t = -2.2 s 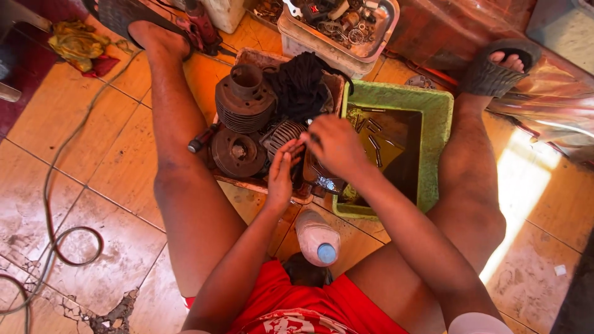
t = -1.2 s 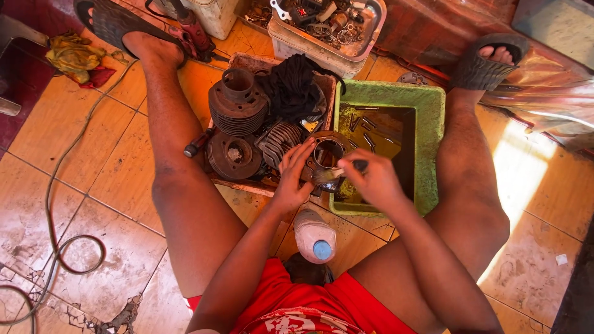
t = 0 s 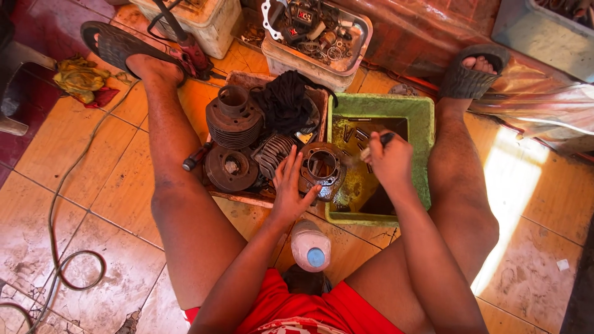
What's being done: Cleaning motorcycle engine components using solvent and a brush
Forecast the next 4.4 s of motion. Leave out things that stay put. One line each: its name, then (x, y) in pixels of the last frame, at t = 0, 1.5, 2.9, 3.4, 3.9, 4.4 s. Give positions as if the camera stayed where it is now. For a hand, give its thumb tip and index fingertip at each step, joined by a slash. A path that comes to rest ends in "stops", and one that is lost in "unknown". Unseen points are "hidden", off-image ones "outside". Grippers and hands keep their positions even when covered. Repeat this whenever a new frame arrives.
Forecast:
small paintbrush with wooden handle: (369, 150) (363, 166) (368, 170) (368, 171) (372, 178) (379, 166)
left hand: (320, 184)/(300, 150) (332, 172)/(315, 147) (330, 169)/(316, 147) (334, 170)/(317, 148) (340, 177)/(326, 154) (337, 186)/(320, 155)
right hand: (370, 134)/(367, 146) (363, 153)/(359, 163) (355, 163)/(347, 163) (359, 168)/(349, 167) (364, 177)/(354, 176) (364, 162)/(356, 162)

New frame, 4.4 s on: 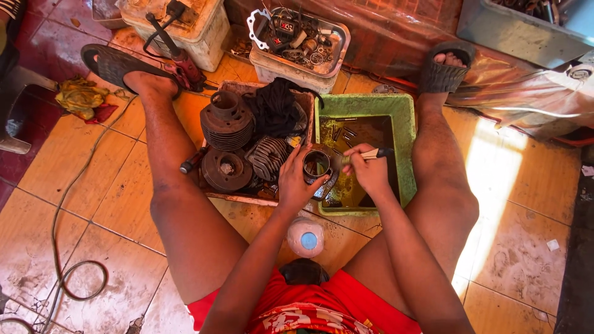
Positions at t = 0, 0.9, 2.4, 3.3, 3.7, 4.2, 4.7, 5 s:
small paintbrush with wooden handle: (365, 156) (338, 126) (292, 166) (291, 149) (313, 137) (329, 124) (331, 126) (337, 125)
wet engine cylinder block: (317, 167) (315, 165) (307, 184) (304, 177) (313, 171) stops
left hand: (326, 176)/(308, 147) (308, 185)/(300, 153) (312, 196)/(298, 162) (310, 193)/(290, 155) stops
right hand: (351, 153)/(343, 154) (326, 134)/(323, 135) (285, 171)/(286, 169) (290, 153)/(291, 154) (302, 144)/(305, 143) (321, 129)/(324, 131) (325, 132)/(325, 133) (327, 130)/(330, 130)

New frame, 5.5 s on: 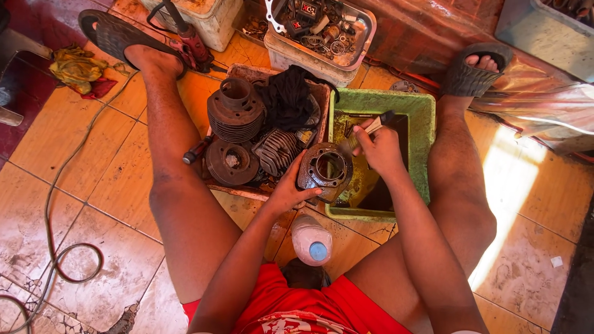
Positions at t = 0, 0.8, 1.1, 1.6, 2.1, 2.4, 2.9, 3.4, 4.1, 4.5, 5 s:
small paintbrush with wooden handle: (369, 130) (368, 131) (367, 131) (367, 132) (364, 135) (368, 137) (388, 182) (381, 185) (374, 183) (335, 196) (332, 199)
right hand: (357, 132)/(356, 137) (355, 132)/(354, 138) (352, 132)/(351, 139) (352, 134)/(351, 141) (351, 137)/(350, 143) (354, 140)/(352, 145) (380, 176)/(373, 170) (372, 180)/(364, 178) (365, 181)/(356, 181) (329, 191)/(322, 189) (326, 197)/(318, 194)

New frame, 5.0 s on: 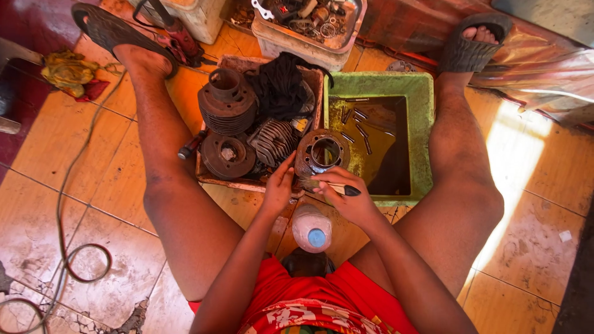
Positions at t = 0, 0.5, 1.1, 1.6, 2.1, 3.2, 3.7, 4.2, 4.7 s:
small paintbrush with wooden handle: (329, 186) (322, 184) (336, 178) (325, 182) (354, 182) (317, 195) (292, 171) (282, 168) (284, 171)
plastic bottle with blue cap: (312, 228) (312, 228) (312, 228) (312, 228) (312, 228) (312, 228) (312, 229) (310, 226) (389, 241)
left hand: (291, 171)/(296, 154) (302, 194)/(295, 159) (305, 188)/(294, 152) (303, 193)/(296, 153) (303, 188)/(294, 151) (311, 185)/(313, 173) (304, 177)/(302, 173) (298, 177)/(298, 171) (299, 178)/(299, 172)
right hand: (324, 185)/(316, 182) (318, 183)/(311, 181) (325, 179)/(321, 182) (317, 176)/(312, 178) (345, 179)/(338, 175) (314, 197)/(318, 172) (317, 244)/(313, 204) (315, 248)/(306, 212) (405, 219)/(383, 205)

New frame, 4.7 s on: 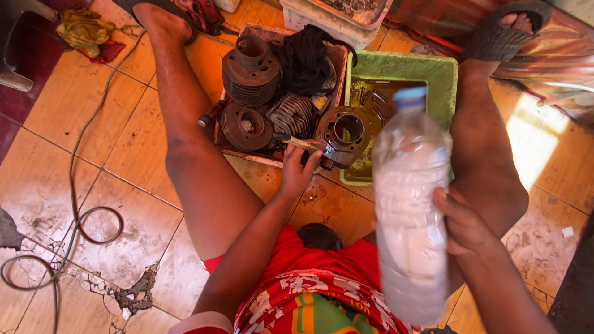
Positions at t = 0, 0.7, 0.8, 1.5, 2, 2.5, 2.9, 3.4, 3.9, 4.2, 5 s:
small paintbrush with wooden handle: (303, 143) (307, 145) (302, 144) (294, 139) (301, 142) (311, 144) (312, 147) (318, 148) (306, 140) (302, 134) (301, 132)
plastic bottle with blue cap: (412, 212) (407, 261) (402, 260) (375, 249) (402, 256) (400, 252) (403, 238) (421, 228) (478, 145) (488, 67) (457, 37)
left hand: (318, 152)/(318, 145) (322, 151)/(322, 144) (321, 151)/(322, 144) (317, 149)/(317, 139) (317, 147)/(324, 142) (318, 147)/(326, 140) (321, 151)/(326, 143) (324, 151)/(330, 144) (320, 148)/(321, 133) (319, 145)/(320, 130) (321, 145)/(326, 133)
right hand: (429, 193)/(404, 180) (393, 214)/(380, 226) (387, 215)/(374, 227) (363, 200)/(340, 215) (391, 211)/(368, 222) (392, 210)/(367, 222) (396, 192)/(370, 209) (397, 183)/(397, 196) (422, 154)/(440, 100) (428, 99)/(418, 76) (395, 96)/(378, 68)

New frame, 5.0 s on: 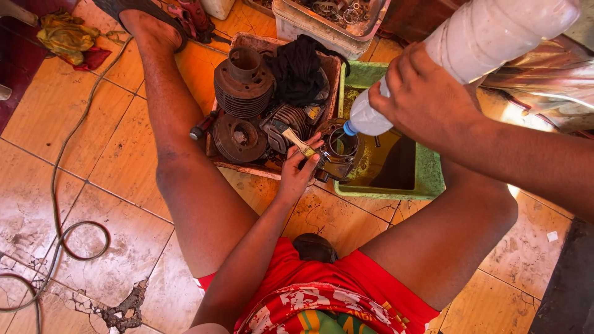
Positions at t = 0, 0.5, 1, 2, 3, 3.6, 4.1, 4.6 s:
plastic bottle with blue cap: (459, 54) (461, 106) (486, 150) (446, 96) (428, 186) (439, 201) (426, 246) (418, 209)
right hand: (395, 109)/(377, 80) (385, 126)/(377, 108) (405, 154)/(391, 134) (375, 135)/(376, 124) (408, 194)/(418, 161) (442, 219)/(451, 184) (405, 193)/(397, 201) (371, 169)/(366, 168)

